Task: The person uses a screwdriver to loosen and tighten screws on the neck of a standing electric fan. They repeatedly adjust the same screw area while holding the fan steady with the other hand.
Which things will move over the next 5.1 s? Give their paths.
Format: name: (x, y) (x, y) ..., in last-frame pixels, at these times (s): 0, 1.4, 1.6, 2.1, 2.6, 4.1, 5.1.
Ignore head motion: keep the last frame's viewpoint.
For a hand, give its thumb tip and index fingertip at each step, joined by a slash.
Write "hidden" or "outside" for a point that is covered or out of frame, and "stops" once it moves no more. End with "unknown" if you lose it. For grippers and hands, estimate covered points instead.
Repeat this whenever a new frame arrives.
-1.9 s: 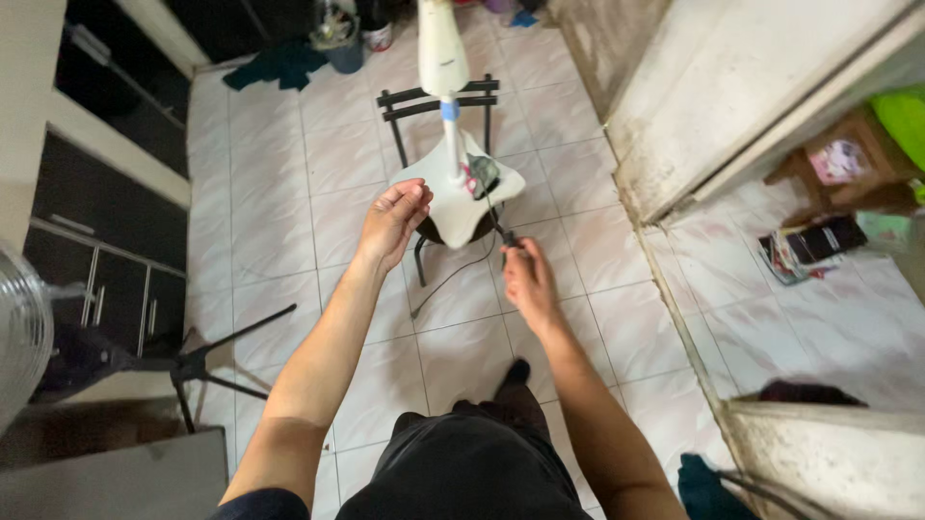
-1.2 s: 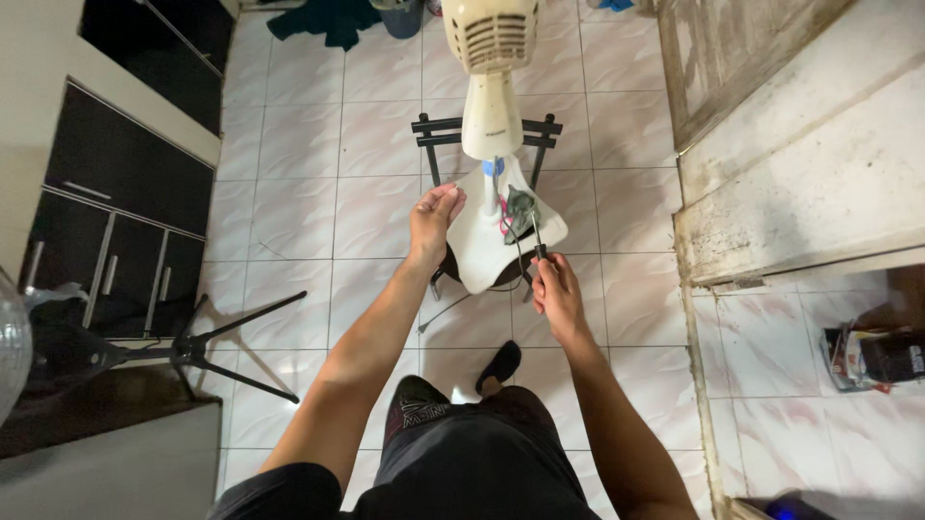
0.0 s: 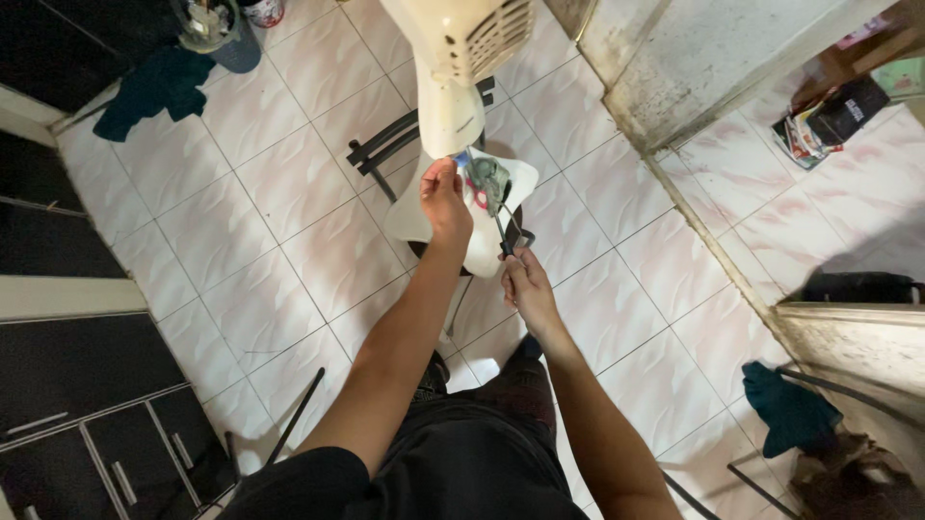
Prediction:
black-handled screwdriver: (506, 248) (468, 180) (465, 184) (470, 194) (471, 194) (473, 179) (475, 194)
left hand: (446, 163)/(442, 162) (438, 161)/(424, 124) (439, 163)/(425, 125) (451, 154)/(440, 100) (456, 152)/(442, 92) (441, 133)/(431, 79) (463, 100)/(446, 26)
right hand: (511, 258)/(501, 260) (475, 199)/(478, 177) (469, 197)/(474, 179) (475, 206)/(481, 210) (477, 211)/(475, 199) (480, 193)/(485, 186) (487, 195)/(477, 196)

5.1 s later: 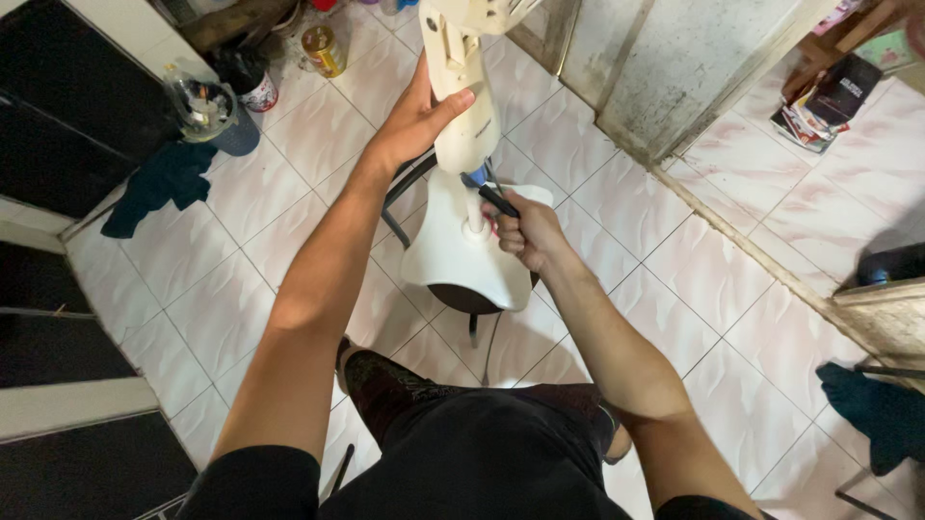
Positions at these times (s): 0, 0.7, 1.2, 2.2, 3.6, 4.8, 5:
left hand: (469, 97)/(444, 31) (471, 92)/(447, 29) (474, 96)/(449, 32) (461, 151)/(436, 103) (457, 156)/(437, 131) stops
right hand: (504, 195)/(494, 200) (502, 178)/(501, 168) (496, 194)/(495, 184) (492, 200)/(492, 179) (484, 182)/(492, 206) (487, 214)/(474, 182) (500, 211)/(493, 182)

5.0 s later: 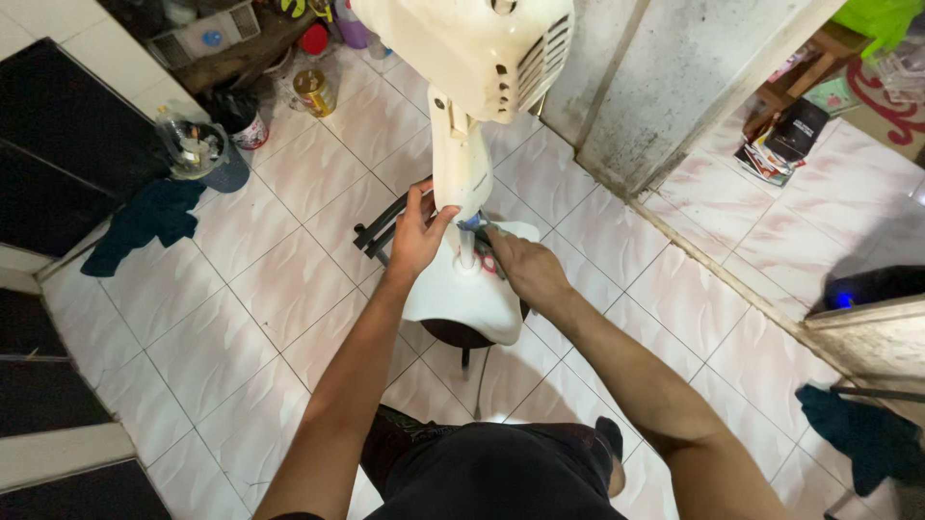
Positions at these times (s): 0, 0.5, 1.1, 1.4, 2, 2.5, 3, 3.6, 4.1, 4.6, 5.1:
left hand: (456, 208)/(437, 184) (455, 207)/(436, 184) (455, 207)/(436, 184) (456, 209)/(438, 187) (458, 209)/(439, 186) (456, 210)/(438, 186) (457, 209)/(440, 187) (444, 199)/(443, 183) (467, 168)/(457, 128) (467, 171)/(455, 127) (446, 212)/(443, 188)
right hand: (498, 259)/(491, 231) (489, 245)/(480, 238) (487, 227)/(492, 254) (482, 250)/(481, 228) (490, 229)/(492, 256) (493, 270)/(461, 249) (497, 238)/(482, 245) (499, 263)/(502, 241) (496, 245)/(496, 247) (495, 240)/(494, 263) (499, 261)/(498, 238)

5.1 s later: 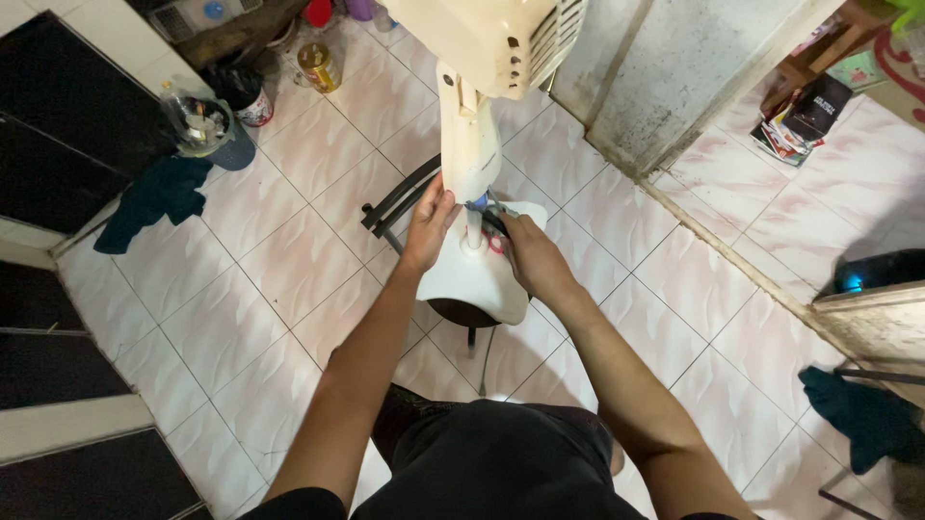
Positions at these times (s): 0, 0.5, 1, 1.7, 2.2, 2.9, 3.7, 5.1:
black-handled screwdriver: (490, 218) (491, 219) (488, 224) (487, 223) (487, 221) (481, 213) (482, 200) (473, 219)
left hand: (449, 189)/(447, 164) (445, 191)/(445, 168) (446, 195)/(447, 170) (437, 199)/(448, 197) (425, 187)/(450, 188) (433, 188)/(449, 182) (431, 186)/(448, 181) (435, 196)/(447, 195)
right hand: (502, 241)/(502, 217) (498, 218)/(487, 228) (505, 221)/(497, 238) (494, 232)/(492, 233) (493, 235)/(493, 222) (494, 236)/(492, 209) (490, 227)/(490, 198) (478, 235)/(480, 216)

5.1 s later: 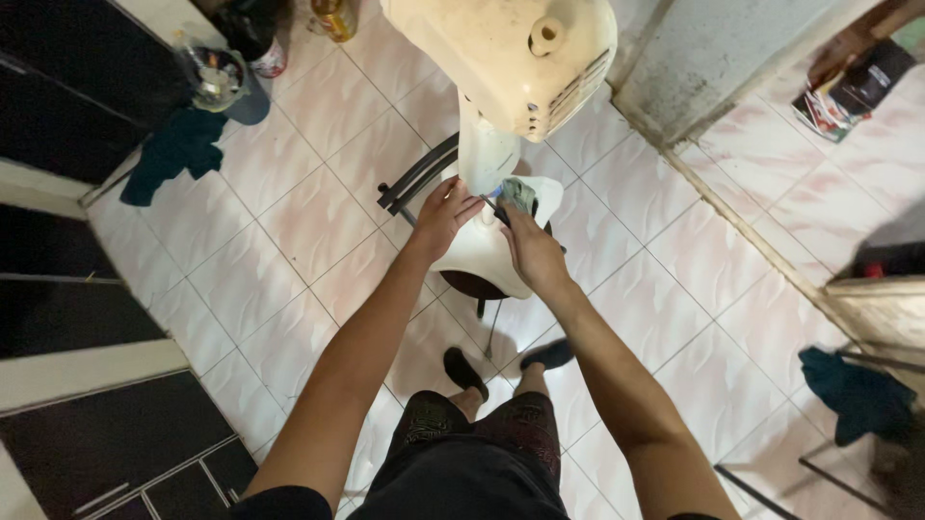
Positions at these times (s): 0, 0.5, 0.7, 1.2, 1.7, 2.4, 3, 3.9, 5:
left hand: (458, 182)/(469, 178) (463, 185)/(474, 180) (463, 186)/(474, 180) (460, 184)/(472, 179) (458, 182)/(471, 178) (480, 187)/(466, 164) stops
right hand: (504, 229)/(506, 208) (514, 240)/(512, 213) (506, 229)/(510, 219) (506, 238)/(518, 232) (513, 202)/(508, 235) (511, 203)/(512, 234) (511, 213)/(511, 234) (514, 208)/(498, 222) (514, 233)/(505, 205)

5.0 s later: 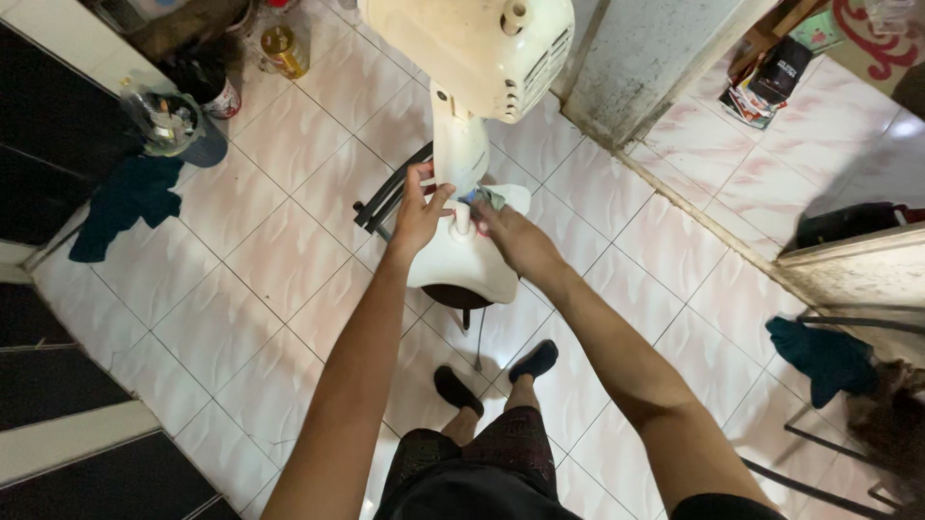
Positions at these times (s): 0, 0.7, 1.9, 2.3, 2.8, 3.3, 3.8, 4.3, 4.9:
black-handled screwdriver: (476, 209) (487, 213) outside outside outside outside outside outside outside
left hand: (451, 185)/(434, 166) (447, 185)/(428, 165) (910, 389)/(899, 391) outside outside outside outside outside (879, 283)/(870, 285)
right hand: (491, 230)/(480, 204) (492, 201)/(495, 227) (916, 448)/(924, 436) outside outside outside outside outside outside

